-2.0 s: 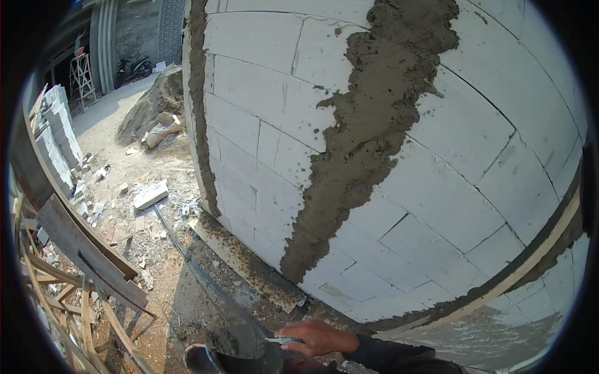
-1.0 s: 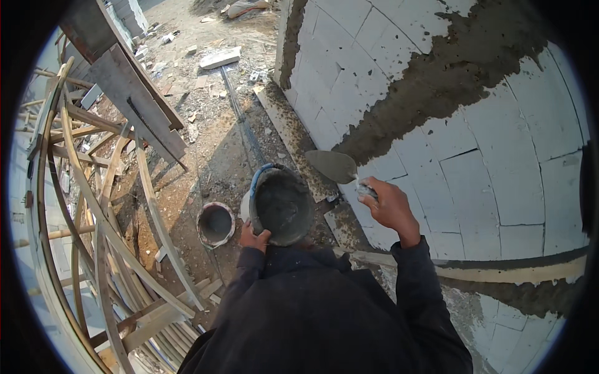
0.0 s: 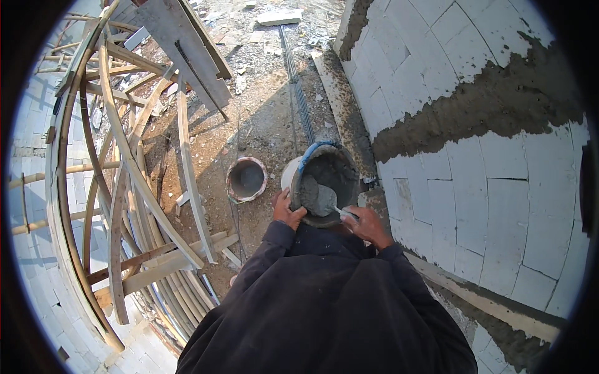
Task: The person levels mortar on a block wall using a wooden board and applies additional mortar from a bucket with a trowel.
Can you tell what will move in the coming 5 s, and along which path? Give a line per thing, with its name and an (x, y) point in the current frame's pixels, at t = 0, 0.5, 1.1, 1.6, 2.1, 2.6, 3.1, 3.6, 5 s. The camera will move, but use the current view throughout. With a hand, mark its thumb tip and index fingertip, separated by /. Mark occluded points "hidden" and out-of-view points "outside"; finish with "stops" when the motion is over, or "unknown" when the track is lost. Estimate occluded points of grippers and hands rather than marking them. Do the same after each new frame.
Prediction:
metal mortar trowel: (328, 204) (310, 109) hidden (567, 146) (381, 165) hidden (368, 162) (344, 136) (335, 70)
mortar bucket with blue handle: (322, 185) (309, 172) (324, 169) (326, 149) (330, 167) (323, 153) (321, 148) (337, 120) (322, 64)
left hand: (303, 211)/(298, 194) (295, 195)/(288, 184) (302, 191)/(300, 184) (300, 193)/(293, 179) (309, 191)/(298, 179) (299, 169)/(295, 170) (291, 146)/(287, 142) (315, 122)/(315, 115) (303, 51)/(312, 50)
right hand: (343, 218)/(345, 215) (374, 165)/(383, 135) unknown

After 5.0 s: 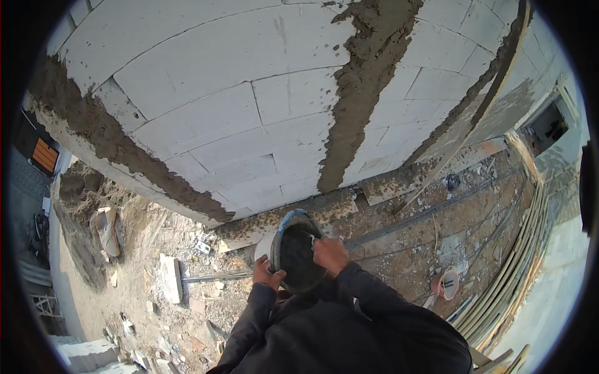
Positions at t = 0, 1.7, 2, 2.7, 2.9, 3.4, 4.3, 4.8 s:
metal mortar trowel: (312, 242) hidden hidden (316, 198) (301, 240) (295, 245) (270, 186) (248, 129)
mortar bucket with blue handle: (295, 254) hidden hidden (294, 220) (289, 233) (282, 241) (285, 226) (287, 218)
left hand: (282, 274)/(273, 265) (274, 235)/(271, 225) (276, 231)/(271, 222) (283, 240)/(276, 237) (284, 247)/(277, 244) (266, 262)/(263, 256) (267, 230)/(259, 224) (285, 241)/(271, 239)

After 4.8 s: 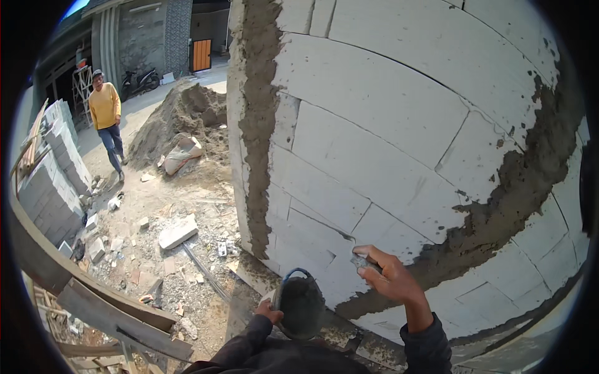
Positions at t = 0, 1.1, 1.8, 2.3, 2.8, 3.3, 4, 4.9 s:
metal mortar trowel: (344, 236) (312, 327) outside outside outside outside hidden hidden
mortar bucket with blue handle: (299, 306) (286, 344) outside outside outside outside hidden hidden
long wooden leveling board: (524, 335) (524, 335) (524, 335) (524, 335) (524, 335) (546, 326) hidden (554, 226)
left hand: (281, 316)/(274, 304) (277, 357)/(276, 346) outside/(257, 366) outside outside/(228, 373) outside/(242, 370) (288, 296)/(292, 286) (298, 279)/(300, 269)
right hand: (365, 270)/(359, 253) (298, 330)/(306, 324) outside outside outside/(464, 368) (512, 350)/(513, 348) unknown

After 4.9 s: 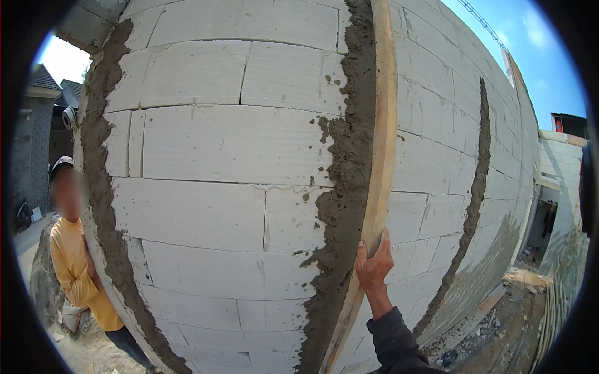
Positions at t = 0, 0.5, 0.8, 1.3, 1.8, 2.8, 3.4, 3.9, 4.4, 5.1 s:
long wooden leveling board: (375, 224) (371, 209) (387, 181) (375, 202) (378, 200) (381, 236) (381, 238) (373, 244) (365, 258) (367, 256)
left hand: outside outside/(227, 373) outside outside outside outside outside stops
right hand: (365, 245)/(387, 229) (362, 226)/(388, 206) (377, 197)/(400, 176) (364, 217)/(388, 195) (365, 213)/(389, 191) (360, 217)/(382, 209) (362, 216)/(378, 209) (352, 228)/(372, 219) (344, 244)/(367, 231) (350, 242)/(370, 231)

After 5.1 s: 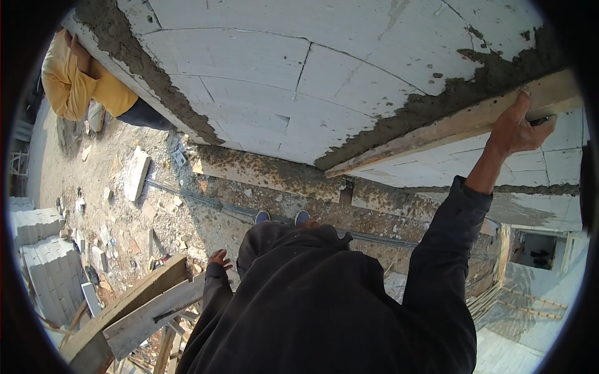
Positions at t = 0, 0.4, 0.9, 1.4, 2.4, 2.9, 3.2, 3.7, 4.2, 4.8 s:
long wooden leveling board: (505, 108) (499, 108) (517, 103) (541, 108) (488, 95) hidden (558, 91) hidden (543, 77) hidden
left hand: (224, 250)/(223, 249) (226, 253)/(225, 251) (224, 252)/(223, 250) (223, 248)/(221, 246) (224, 252)/(223, 251) (224, 220)/(221, 217) (230, 184)/(227, 181) stops
right hand: (527, 91)/(548, 109) (524, 86)/(546, 104) (536, 83)/(556, 101) unknown

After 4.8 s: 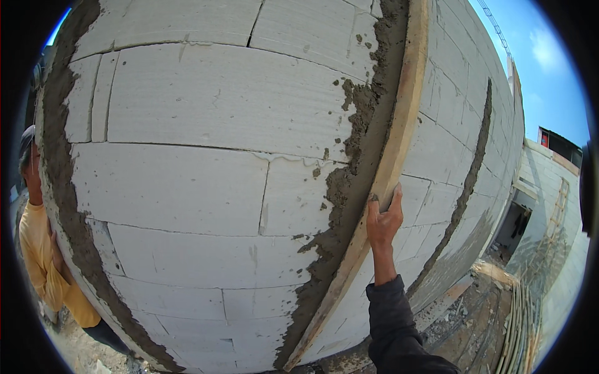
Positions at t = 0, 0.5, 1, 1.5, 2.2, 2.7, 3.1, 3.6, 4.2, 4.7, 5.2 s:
long wooden leveling board: (387, 182) (386, 184) (354, 233) (362, 227) (363, 233) (373, 227) (345, 258) (360, 239) (391, 188) (363, 235) (400, 157)
right hand: (376, 200)/(396, 184) (378, 198)/(400, 182) (345, 238)/(369, 222) (353, 232)/(376, 218) (360, 224)/(383, 211) (371, 208)/(389, 199) (343, 245)/(366, 232) (356, 226)/(378, 213) (383, 195)/(401, 183) (351, 246)/(375, 232) (390, 175)/(411, 158)

